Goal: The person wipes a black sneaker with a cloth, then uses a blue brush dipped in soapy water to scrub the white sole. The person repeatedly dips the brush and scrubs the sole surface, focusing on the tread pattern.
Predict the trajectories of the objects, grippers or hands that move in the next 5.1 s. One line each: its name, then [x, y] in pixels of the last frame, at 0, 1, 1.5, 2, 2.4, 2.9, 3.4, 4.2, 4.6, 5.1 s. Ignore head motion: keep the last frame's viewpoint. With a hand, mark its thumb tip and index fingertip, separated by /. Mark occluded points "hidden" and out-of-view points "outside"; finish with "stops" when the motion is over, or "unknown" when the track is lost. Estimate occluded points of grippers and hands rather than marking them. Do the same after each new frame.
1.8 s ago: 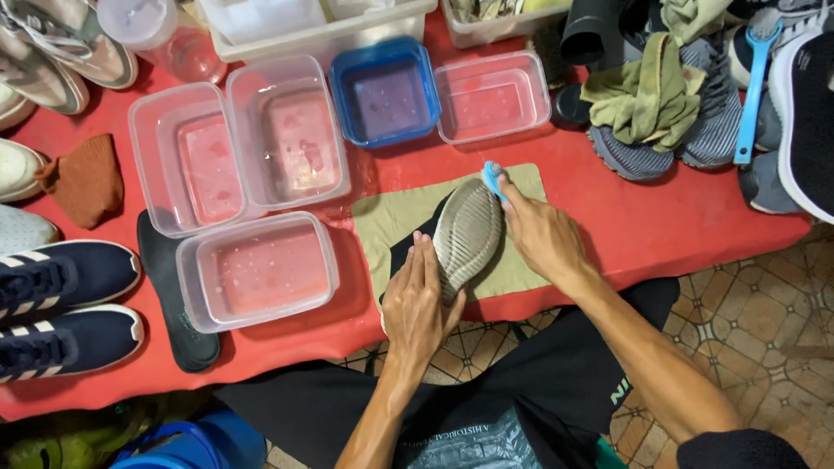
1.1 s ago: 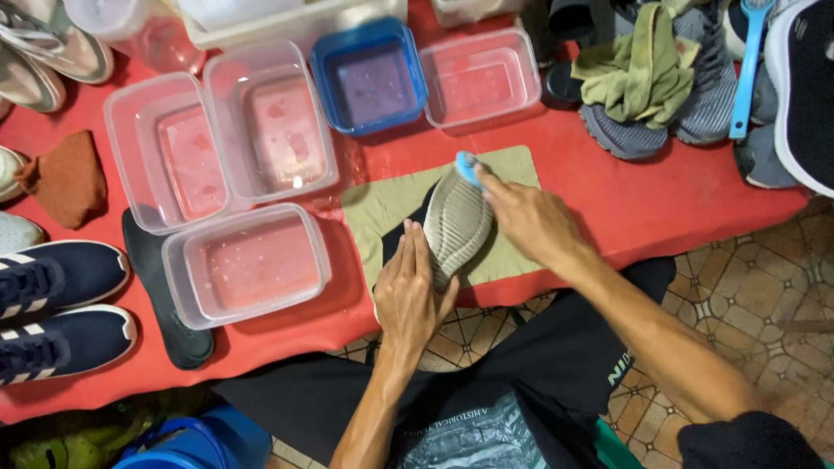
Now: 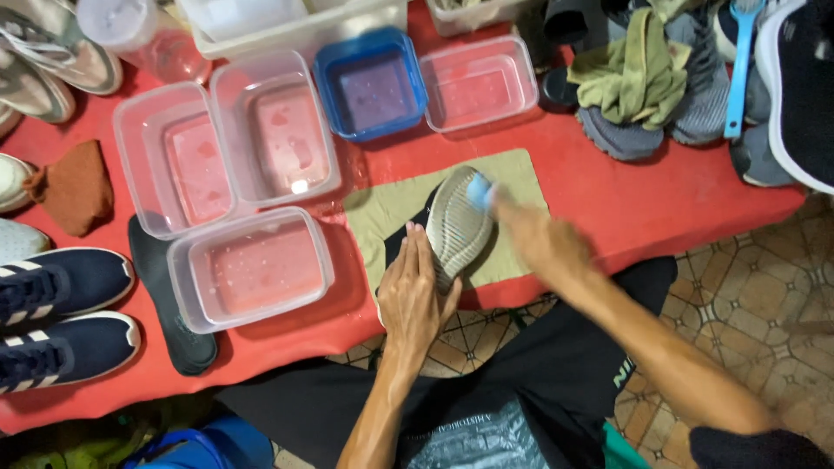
blue scrub brush: [500, 208] [487, 257] [501, 223] [508, 220] [524, 195] [522, 195] [504, 218] [346, 112] [304, 146] [497, 261]
black sneaker with white sole: [442, 238] [444, 238] [442, 238] [440, 238] [443, 234] [444, 238] [441, 238] [429, 252] [443, 240] [444, 241]
right hand: [495, 263]/[464, 246] [498, 281]/[473, 248] [468, 225]/[457, 206] [490, 217]/[462, 195] [506, 189]/[486, 166] [494, 190]/[478, 172] [481, 213]/[449, 197] [305, 127]/[311, 126] [306, 156]/[286, 140] [483, 266]/[462, 248]

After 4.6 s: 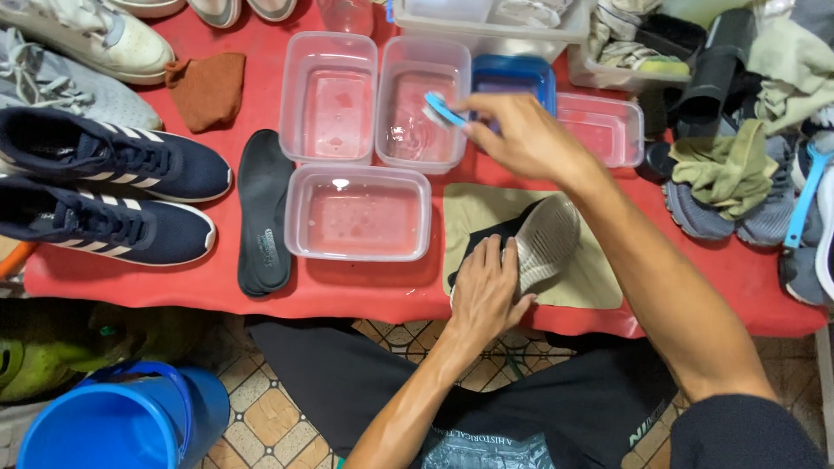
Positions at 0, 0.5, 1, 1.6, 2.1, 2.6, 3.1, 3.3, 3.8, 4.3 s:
blue scrub brush: [467, 119] [568, 282] [570, 260] [582, 241] [588, 258] [591, 233] [591, 210] [598, 231] [597, 225] [597, 248]
right hand: [468, 127]/[449, 109] [553, 283]/[537, 261] [563, 265]/[549, 240] [585, 244]/[591, 218] [589, 264]/[583, 248] [594, 234]/[585, 217] [594, 209]/[581, 192] [604, 233]/[589, 231] [600, 229]/[590, 217] [604, 253]/[586, 245]

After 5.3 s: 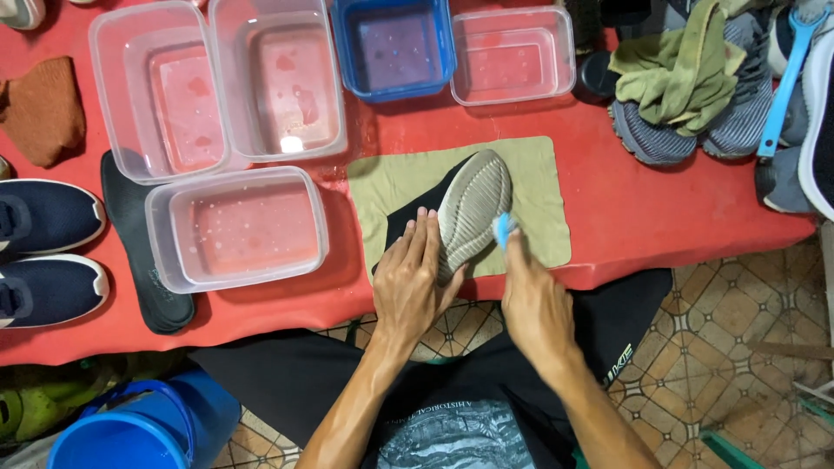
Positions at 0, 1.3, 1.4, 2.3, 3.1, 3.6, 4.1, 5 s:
blue scrub brush: [508, 248] [514, 175] [515, 223] [499, 196] [352, 94] [432, 182] [529, 187] [518, 206]
black sneaker with white sole: [453, 220] [455, 220] [453, 221] [451, 222] [431, 235] [438, 236] [456, 224] [453, 223]
right hand: [512, 268]/[510, 235] [516, 184]/[503, 166] [518, 237]/[508, 211] [503, 223]/[495, 180] [282, 99]/[304, 108] [433, 191]/[423, 169] [516, 186]/[508, 154] [504, 204]/[476, 186]

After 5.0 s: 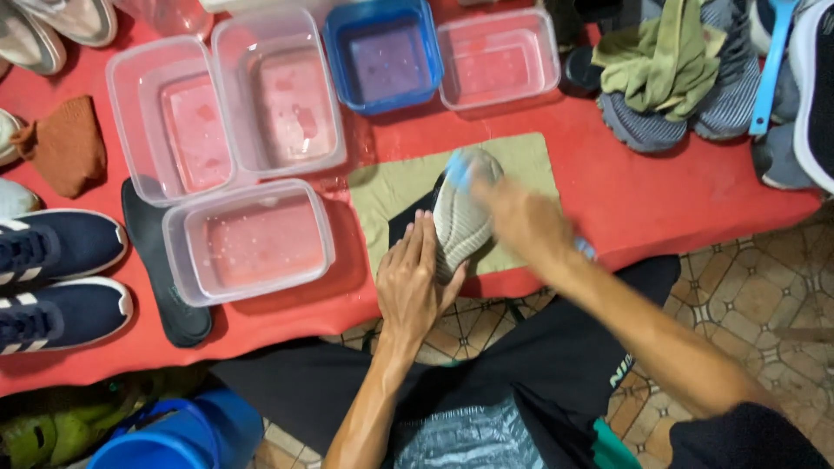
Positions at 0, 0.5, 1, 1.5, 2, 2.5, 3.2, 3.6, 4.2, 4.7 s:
blue scrub brush: [509, 202] [507, 177] [496, 231] [506, 231] [511, 185] [507, 165] [498, 243] [371, 147] [303, 116] [505, 176]
right hand: [496, 201]/[467, 186] [503, 190]/[499, 163] [500, 255]/[495, 213] [505, 244]/[503, 214] [508, 191]/[509, 160] [504, 176]/[500, 148] [500, 247]/[494, 216] [351, 150]/[334, 126] [300, 122]/[290, 120] [507, 189]/[498, 159]

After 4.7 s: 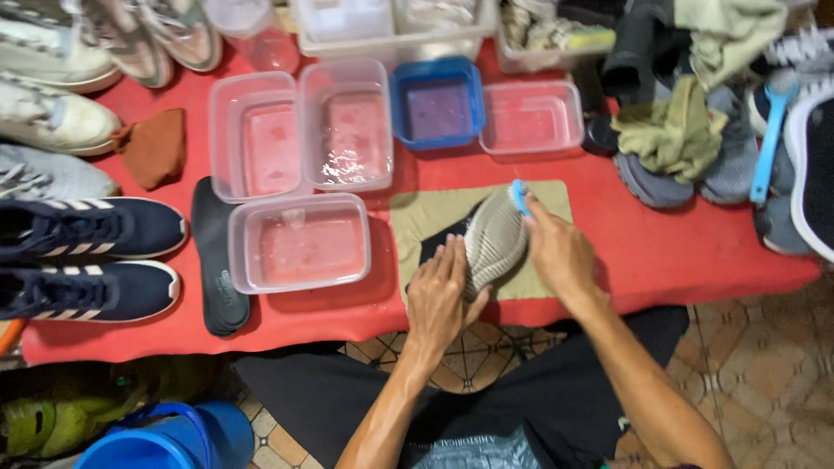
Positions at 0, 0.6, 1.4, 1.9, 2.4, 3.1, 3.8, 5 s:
blue scrub brush: [529, 214] [523, 219] [530, 247] [530, 265] [534, 233] [507, 280] [518, 218] [397, 138]
black sneaker with white sole: [477, 249] [474, 249] [476, 245] [478, 245] [479, 247] [477, 246] [474, 247] [462, 265]
right hand: [530, 224]/[524, 198] [518, 229]/[513, 203] [532, 260]/[528, 230] [532, 276]/[523, 256] [531, 241]/[527, 218] [512, 303]/[504, 269] [520, 229]/[519, 220] [359, 128]/[355, 131]

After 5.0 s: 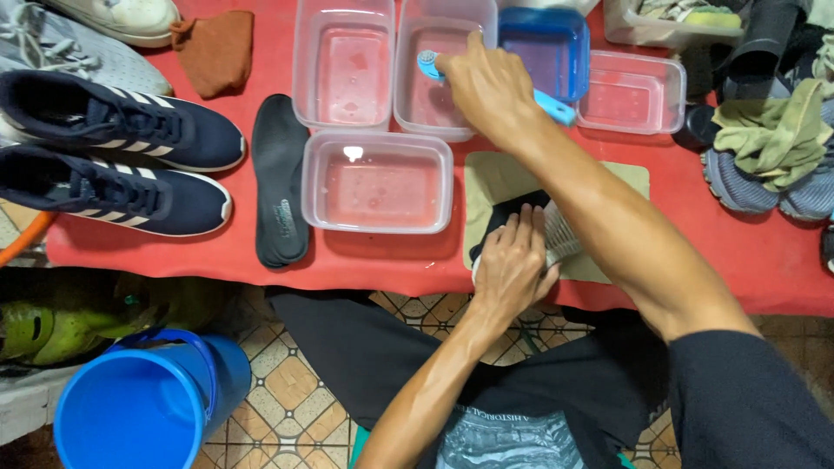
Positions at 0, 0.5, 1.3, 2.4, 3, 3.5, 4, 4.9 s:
blue scrub brush: [498, 89] [503, 101] [620, 196] [618, 226] [592, 248] [614, 191] [618, 217] [598, 218]
black sneaker with white sole: [537, 237] [551, 224] stops
right hand: [462, 69]/[452, 73] [511, 116]/[493, 103] [617, 203]/[615, 177] [602, 224]/[576, 207] [581, 247]/[565, 202] [617, 209]/[608, 167] [609, 206]/[588, 171] [607, 243]/[595, 200]

